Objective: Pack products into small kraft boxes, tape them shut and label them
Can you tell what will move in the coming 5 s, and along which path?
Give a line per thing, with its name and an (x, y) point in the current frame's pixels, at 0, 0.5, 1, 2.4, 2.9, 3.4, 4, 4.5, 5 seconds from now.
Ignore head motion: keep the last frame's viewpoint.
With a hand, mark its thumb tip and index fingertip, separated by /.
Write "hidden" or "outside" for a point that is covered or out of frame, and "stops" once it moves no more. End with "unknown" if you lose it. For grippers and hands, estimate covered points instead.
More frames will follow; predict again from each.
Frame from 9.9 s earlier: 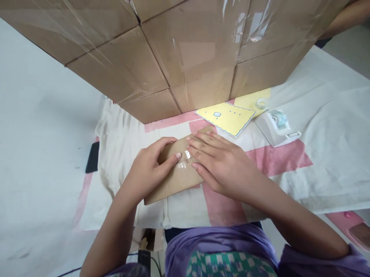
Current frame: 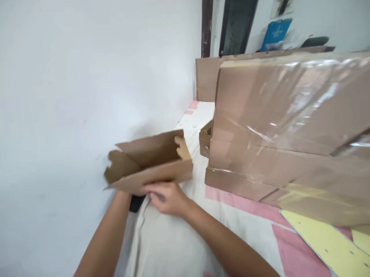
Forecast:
small kraft box: (150, 163) outside outside outside outside outside (256, 276) (253, 273) outside
red snack packet: hidden (245, 212) (222, 201) outside outside hidden hidden hidden hidden
right hand: (153, 193)/(143, 189) outside unknown

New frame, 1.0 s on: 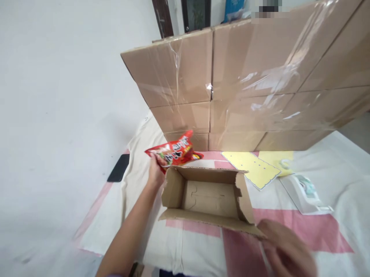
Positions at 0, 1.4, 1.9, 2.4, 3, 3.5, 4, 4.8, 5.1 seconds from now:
small kraft box: (207, 199) (204, 190) (207, 184) (205, 189) (198, 186) stops
red snack packet: (175, 152) (214, 191) (226, 183) hidden hidden hidden hidden hidden hidden
strip of clear tape: hidden hidden hidden hidden hidden hidden (323, 196) (326, 210) (324, 212)
left hand: (161, 148)/(164, 146) (167, 194)/(166, 174) unknown
right hand: (265, 240)/(254, 236) (255, 195)/(236, 187) (255, 177)/(246, 161) (252, 205)/(242, 196) (320, 200)/(326, 208) (313, 194)/(333, 208) (317, 198)/(325, 202) (332, 211)/(326, 194) (326, 213)/(321, 200)

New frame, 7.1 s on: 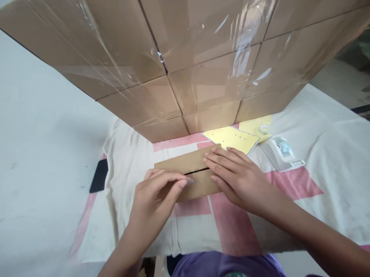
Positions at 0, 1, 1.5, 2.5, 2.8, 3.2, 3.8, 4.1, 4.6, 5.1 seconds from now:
small kraft box: (188, 174) (190, 175) (190, 172) (190, 172) (189, 171) (190, 172) (189, 172) (188, 174) (186, 175) (179, 176)
strip of clear tape: (190, 180) (206, 169) (208, 173) (208, 176) (209, 171) (208, 173) (206, 171) (208, 170) (199, 173) (195, 174)
left hand: (182, 180)/(187, 182) (205, 168)/(206, 168) (208, 173)/(206, 179) (205, 174)/(207, 179) (205, 170)/(205, 174) (206, 170)/(204, 169) (203, 164)/(200, 166) (205, 175)/(205, 169) (212, 193)/(207, 174) (199, 192)/(199, 179)
right hand: (215, 173)/(203, 161) (215, 171)/(199, 157) (215, 171)/(200, 157) (214, 171)/(199, 159) (214, 171)/(200, 158) (214, 171)/(200, 158) (214, 171)/(200, 159) (213, 172)/(200, 157) (216, 176)/(206, 170) (207, 177)/(199, 171)

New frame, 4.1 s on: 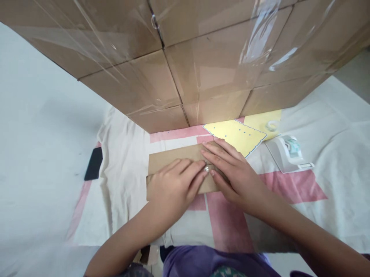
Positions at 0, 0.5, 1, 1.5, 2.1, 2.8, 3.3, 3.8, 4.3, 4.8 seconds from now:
small kraft box: (184, 171) (184, 172) (180, 172) (178, 170) (215, 159) (196, 156) (182, 153) (168, 157) (170, 155) (171, 155)
small blue-edged white label: hidden hidden hidden hidden (131, 100) (127, 107) (149, 120) (209, 155) (203, 152) (204, 154)
strip of clear tape: (206, 168) (197, 171) (192, 171) (189, 162) stops
left hand: (203, 173)/(204, 167) (210, 193)/(205, 172) (195, 191)/(196, 178) (178, 192)/(182, 186) (153, 144)/(152, 145) (130, 101)/(133, 105) (139, 171)/(137, 173) (189, 175)/(180, 155) (180, 177)/(177, 151) (178, 174)/(178, 151)
right hand: (213, 170)/(199, 153) (216, 176)/(205, 168) (205, 176)/(197, 169) (202, 177)/(195, 167) (201, 166)/(186, 158) unknown

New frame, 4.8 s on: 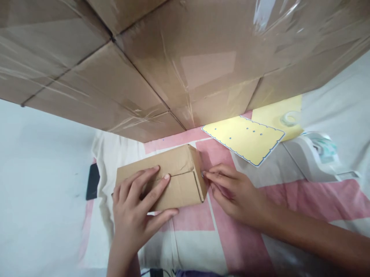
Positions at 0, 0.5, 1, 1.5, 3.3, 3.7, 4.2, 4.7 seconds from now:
small kraft box: hidden hidden hidden hidden hidden (53, 108) (74, 101) (67, 98)
small blue-edged white label: hidden hidden hidden hidden hidden hidden (64, 118) (79, 111)
left hand: (174, 202)/(169, 175) (173, 201)/(169, 176) (175, 200)/(168, 176) (174, 208)/(168, 182) (127, 213)/(131, 210) (138, 151)/(136, 148) (133, 150)/(134, 151) (100, 114)/(97, 111)
right hand: (214, 183)/(200, 177) (212, 182)/(194, 171) (211, 186)/(194, 181) (207, 201)/(198, 172) (288, 93)/(294, 100) (90, 153)/(84, 145) (75, 106)/(74, 103) (87, 106)/(79, 99)

